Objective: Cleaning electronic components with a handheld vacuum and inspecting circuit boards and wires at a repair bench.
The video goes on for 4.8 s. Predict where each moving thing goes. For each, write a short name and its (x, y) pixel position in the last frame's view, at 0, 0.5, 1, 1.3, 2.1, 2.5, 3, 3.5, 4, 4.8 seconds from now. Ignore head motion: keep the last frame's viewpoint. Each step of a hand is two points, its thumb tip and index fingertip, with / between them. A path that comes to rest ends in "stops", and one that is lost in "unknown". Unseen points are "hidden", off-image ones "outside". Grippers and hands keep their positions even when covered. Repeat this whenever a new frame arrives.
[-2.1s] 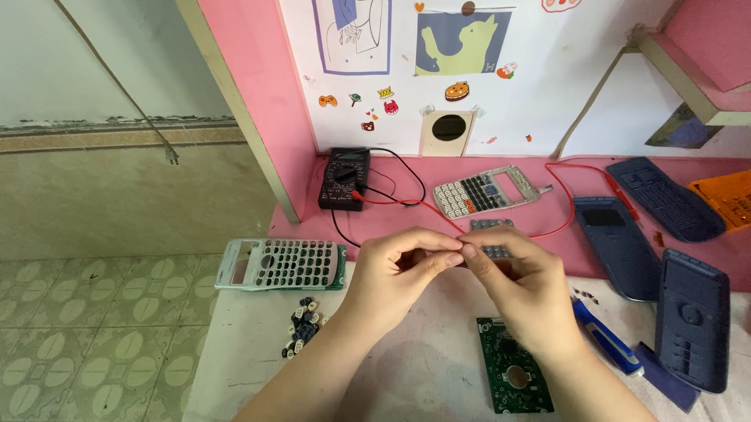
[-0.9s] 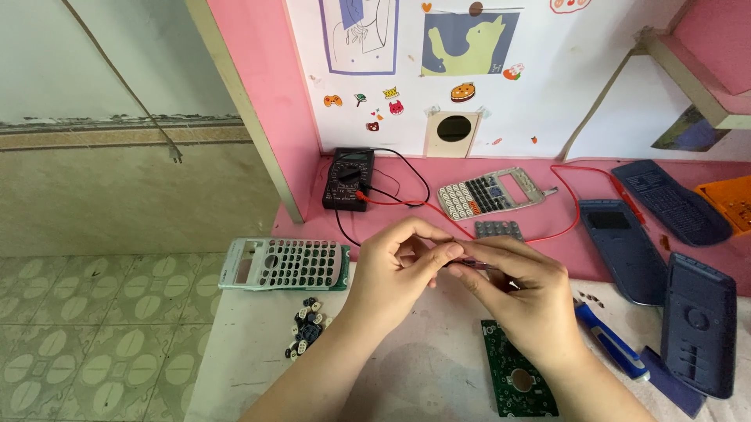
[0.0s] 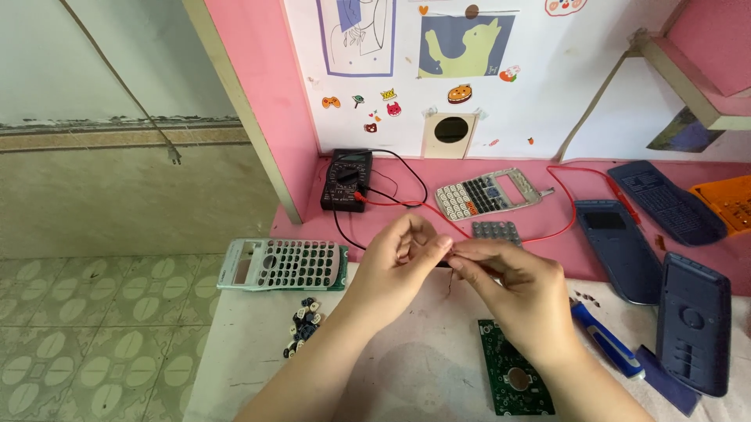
thin red and black wires: (452, 265) (460, 273) (466, 271) (464, 273) (461, 276) (466, 288) (472, 283) (475, 287) (470, 282) (448, 257)
left hand: (445, 239)/(438, 249) (445, 246)/(449, 230) (442, 239)/(446, 237) (443, 241)/(440, 250) (442, 246)/(439, 258) (440, 245)/(435, 256) (442, 241)/(438, 253) (443, 242)/(446, 244) (439, 237)/(439, 243) (442, 241)/(434, 257)
right hand: (454, 267)/(456, 251) (468, 253)/(458, 249) (469, 252)/(459, 252) (466, 254)/(456, 254) (455, 265)/(449, 255) (454, 266)/(449, 256) (457, 263)/(452, 257) (462, 257)/(453, 252) (460, 260)/(453, 258) (454, 266)/(448, 263)

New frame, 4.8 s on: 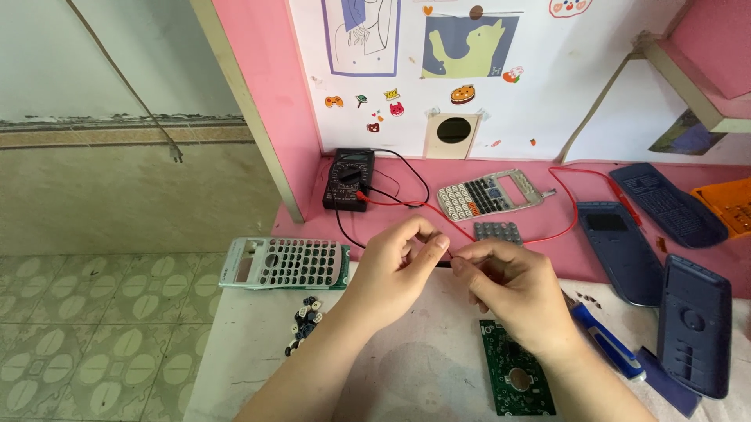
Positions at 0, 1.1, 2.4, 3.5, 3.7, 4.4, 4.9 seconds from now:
left hand: (446, 240)/(438, 256) (451, 254)/(454, 247) (437, 247)/(450, 234) (442, 243)/(428, 267) (435, 241)/(419, 270) (452, 252)/(451, 251) (452, 246)/(441, 268)
right hand: (457, 266)/(451, 263) (466, 263)/(459, 266) (461, 259)/(464, 278) (460, 263)/(457, 259) (459, 262)/(457, 259) (462, 262)/(455, 268) (461, 267)/(456, 265)

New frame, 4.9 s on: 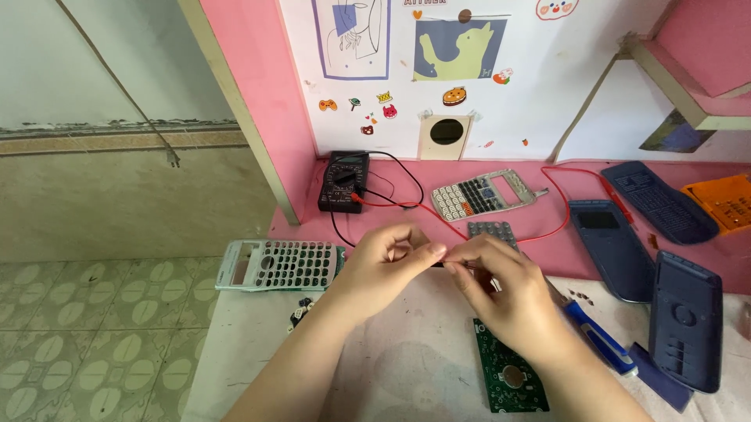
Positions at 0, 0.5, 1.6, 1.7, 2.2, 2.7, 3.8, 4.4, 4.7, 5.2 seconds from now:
thin red and black wires: (445, 260) (456, 244) (445, 252) (448, 252) (450, 244) (452, 250) (453, 246) (455, 261) (445, 263) (434, 247)
left hand: (443, 246)/(433, 268) (440, 249)/(440, 228) (434, 248)/(441, 251) (434, 249)/(439, 254) (422, 240)/(437, 250) (438, 241)/(444, 242) (425, 233)/(434, 225) (442, 252)/(446, 254) (440, 261)/(433, 277) (416, 226)/(403, 254)
right hand: (453, 266)/(448, 265) (466, 249)/(462, 258) (453, 255)/(449, 258) (455, 252)/(452, 255) (463, 254)/(455, 256) (464, 256)/(451, 260) (468, 256)/(457, 258) (462, 268)/(439, 259) (455, 267)/(442, 273) (452, 263)/(450, 256)

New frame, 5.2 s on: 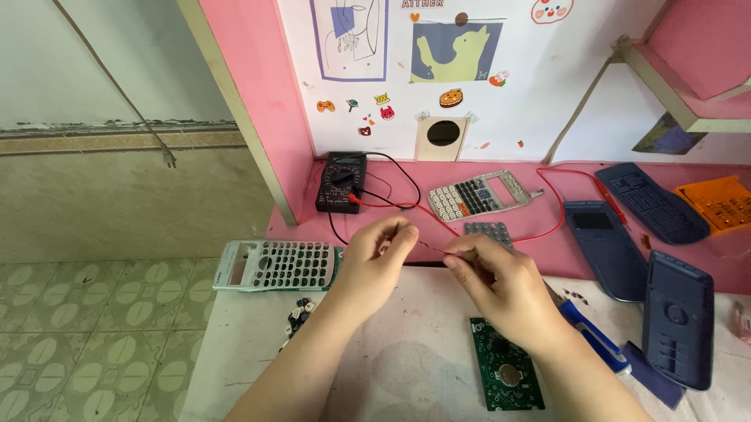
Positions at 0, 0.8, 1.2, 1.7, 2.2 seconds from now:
thin red and black wires: (432, 247) (437, 236) (438, 236) (448, 249) (446, 253)
left hand: (414, 227)/(402, 255) (419, 226)/(424, 221) (422, 231)/(426, 229) (436, 246)/(435, 247) (437, 243)/(430, 265)
right hand: (450, 263)/(448, 256) (459, 252)/(453, 249) (462, 245)/(464, 229) (459, 254)/(456, 250) (457, 259)/(454, 260)

